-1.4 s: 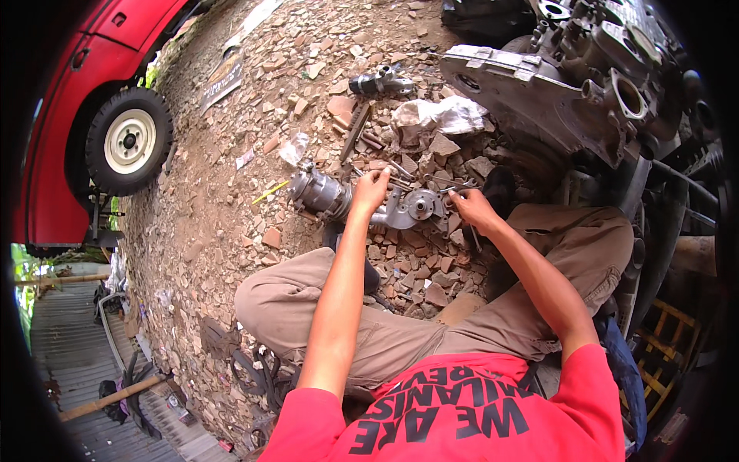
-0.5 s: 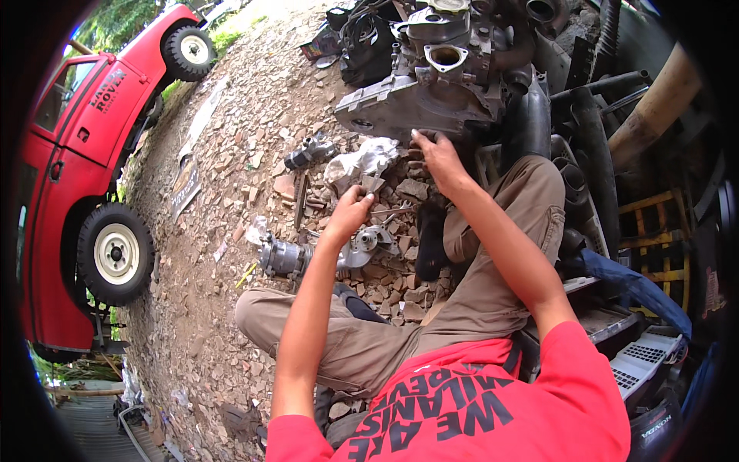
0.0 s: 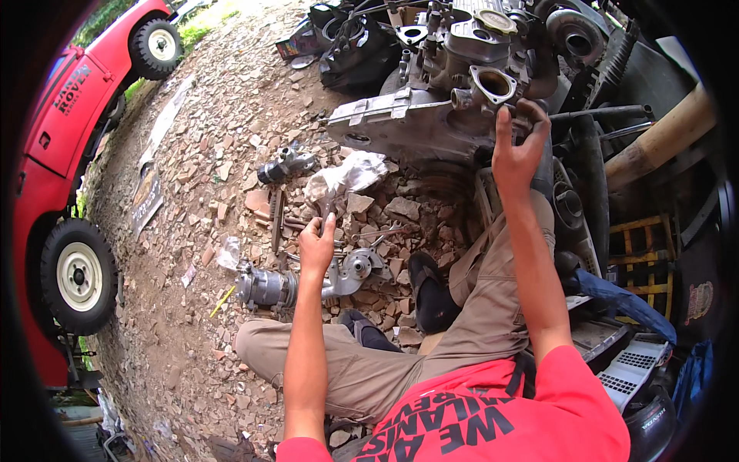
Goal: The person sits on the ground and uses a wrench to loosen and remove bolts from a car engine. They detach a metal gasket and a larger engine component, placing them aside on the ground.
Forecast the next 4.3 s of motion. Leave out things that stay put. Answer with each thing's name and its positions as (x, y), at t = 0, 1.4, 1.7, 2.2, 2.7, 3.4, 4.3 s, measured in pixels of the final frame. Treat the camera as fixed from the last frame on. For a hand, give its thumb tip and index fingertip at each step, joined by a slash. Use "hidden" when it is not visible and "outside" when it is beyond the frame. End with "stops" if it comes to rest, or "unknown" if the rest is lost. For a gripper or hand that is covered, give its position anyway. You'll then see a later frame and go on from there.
small steel combination wrench: (327, 213) (411, 140) (396, 146) (370, 159) (337, 238) (329, 241) hidden
left hand: (332, 215)/(330, 228) (398, 149)/(399, 136) (389, 155)/(387, 147) (363, 166)/(361, 160) (334, 240)/(330, 234) (334, 248)/(327, 245) (299, 241)/(299, 237)
right hand: (495, 107)/(511, 103) (493, 69)/(511, 74) (492, 70)/(512, 74) (474, 69)/(500, 64) (378, 220)/(381, 213) (389, 245)/(384, 237) (347, 249)/(348, 248)

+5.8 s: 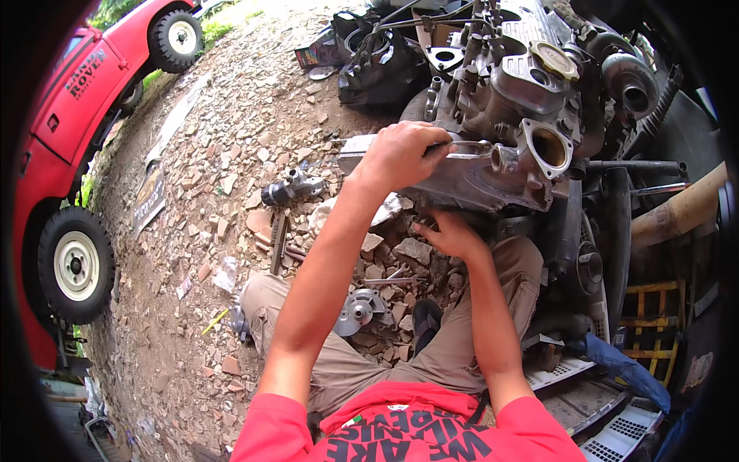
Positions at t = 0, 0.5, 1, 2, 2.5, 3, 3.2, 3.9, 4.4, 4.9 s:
dark steel combination wrench: (455, 143) (474, 145) (473, 140) (467, 141) (453, 133) (446, 136) (461, 138) (480, 137) (480, 144) (335, 211)
left hand: (451, 148)/(446, 140) (471, 151)/(468, 144) (475, 145)/(467, 137) (470, 146)/(458, 143) (444, 133)/(437, 126) (450, 137)/(448, 128) (462, 143)/(461, 138) (479, 145)/(477, 138) (487, 152)/(486, 142) (345, 213)/(340, 204)

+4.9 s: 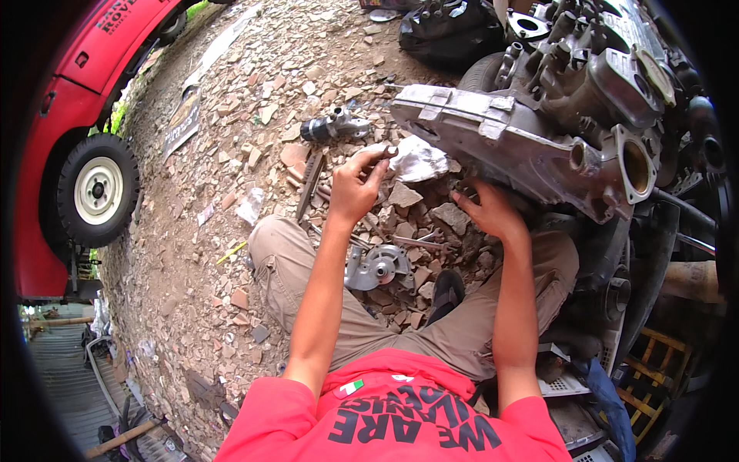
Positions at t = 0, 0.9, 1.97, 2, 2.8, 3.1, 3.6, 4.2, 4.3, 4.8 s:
dark steel combination wrench: (376, 161) (342, 220) hidden hidden hidden hidden hidden hidden hidden hidden
shiny silver combination wrench: hidden hidden hidden hidden (400, 196) (417, 149) (551, 122) (554, 129) (555, 123) (567, 129)
left hand: (388, 165)/(383, 154) (344, 226)/(342, 222) (337, 228)/(335, 224) (338, 227)/(336, 224) (395, 198)/(405, 201) (418, 156)/(419, 146) (548, 125)/(549, 114) (541, 129)/(548, 122) (538, 120)/(545, 113) (551, 127)/(557, 121)
right hand: (453, 195)/(463, 185) (379, 217)/(379, 206) (375, 225)/(375, 218) (376, 224)/(377, 217) (408, 182)/(408, 181) (446, 160)/(447, 157) (439, 189)/(447, 174) (440, 188)/(439, 163) (441, 191)/(445, 172) (435, 189)/(436, 163)

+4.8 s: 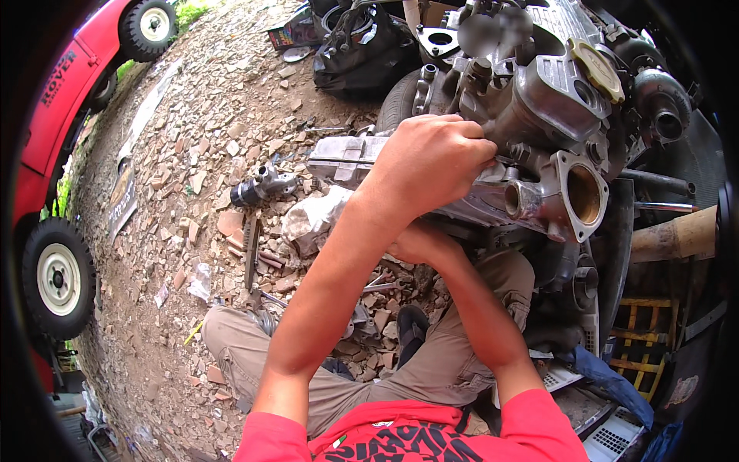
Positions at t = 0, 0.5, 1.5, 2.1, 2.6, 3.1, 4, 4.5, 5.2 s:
shiny silver combination wrench: (498, 158) (487, 150) (427, 137) (457, 121) (434, 154) (470, 144) (474, 149) (492, 157) (480, 154)
left hand: (480, 161)/(485, 151) (484, 158)/(477, 143) (418, 151)/(415, 127) (449, 157)/(455, 126) (435, 164)/(438, 141) (457, 151)/(459, 138) (482, 155)/(478, 144) (482, 166)/(485, 153) (487, 167)/(483, 154)
right hand: (371, 242)/(367, 213) (368, 248)/(377, 233) (365, 255)/(378, 239) (365, 249)/(370, 231) (365, 254)/(363, 231) (363, 252)/(373, 238) (360, 255)/(369, 238) (358, 259)/(362, 240) (359, 259)/(364, 241)

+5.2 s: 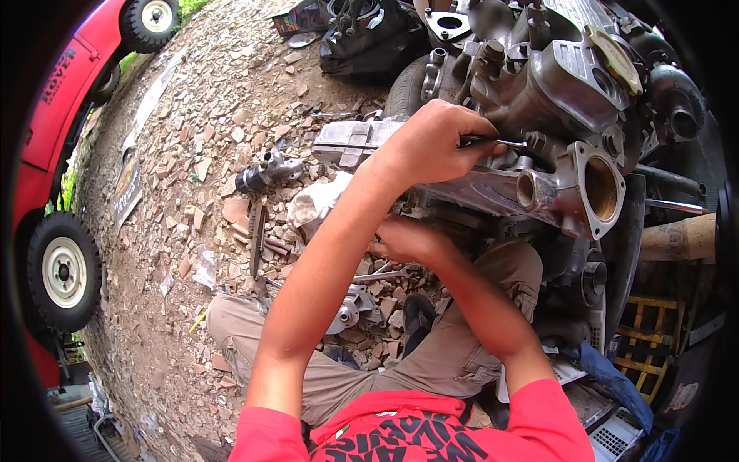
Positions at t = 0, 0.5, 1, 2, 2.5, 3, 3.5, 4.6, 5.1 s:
shiny silver combination wrench: (493, 142) (498, 143) (501, 143) (500, 136) (467, 134) (493, 131) (509, 122) (519, 113) (523, 111)
left hand: (500, 155)/(496, 142) (497, 153)/(498, 141) (499, 151)/(501, 135) (498, 142)/(485, 125) (463, 140)/(452, 130) (493, 138)/(490, 121) (501, 126)/(506, 103) (502, 57)/(517, 59) (503, 47)/(519, 64)

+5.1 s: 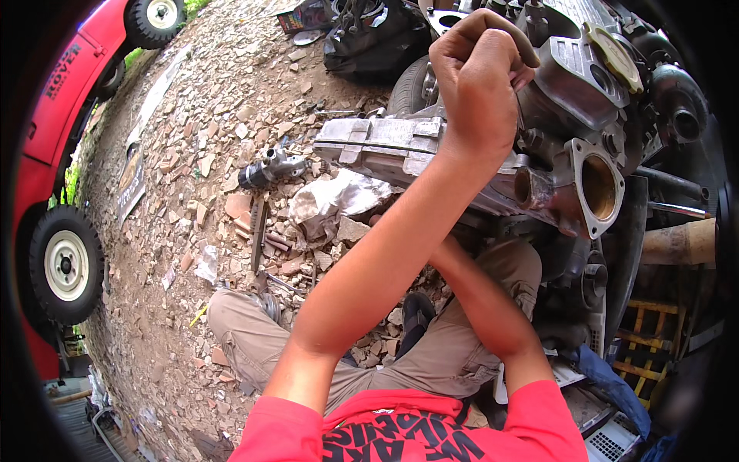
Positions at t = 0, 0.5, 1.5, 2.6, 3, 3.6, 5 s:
shiny silver combination wrench: (517, 107) (503, 112) (484, 114) (490, 112) (532, 93) (279, 203) (272, 280)
left hand: (498, 44)/(514, 61) (470, 71)/(488, 74) (418, 69)/(430, 67) (452, 73)/(466, 72) (500, 72)/(523, 82) (266, 187)/(279, 186) (274, 271)/(276, 268)
right hand: (363, 234)/(363, 228) (367, 238)/(371, 231) (366, 242)/(378, 231) (370, 251)/(382, 241) (376, 241)/(387, 229) (374, 228)/(388, 215) (340, 320)/(345, 288)

